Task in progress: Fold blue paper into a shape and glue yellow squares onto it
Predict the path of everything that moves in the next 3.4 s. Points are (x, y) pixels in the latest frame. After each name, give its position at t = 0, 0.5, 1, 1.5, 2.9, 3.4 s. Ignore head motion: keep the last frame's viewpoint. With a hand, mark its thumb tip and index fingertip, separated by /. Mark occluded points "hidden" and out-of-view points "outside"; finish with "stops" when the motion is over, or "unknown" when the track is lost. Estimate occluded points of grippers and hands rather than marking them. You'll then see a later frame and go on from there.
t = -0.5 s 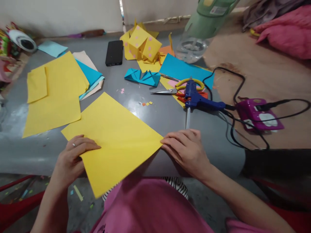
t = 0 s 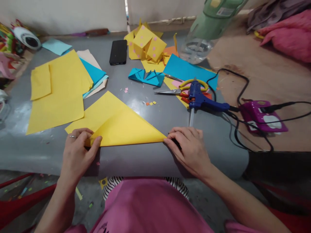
left hand: (99, 136)/(92, 143) (100, 133)/(94, 136) (101, 133)/(100, 118) (98, 148)/(125, 129) (98, 146)/(124, 129) (99, 143)/(121, 127)
right hand: (166, 137)/(168, 140) (166, 136)/(169, 140) (165, 136)/(168, 137) (176, 141)/(171, 136) (164, 156)/(172, 139) (168, 149)/(167, 138)

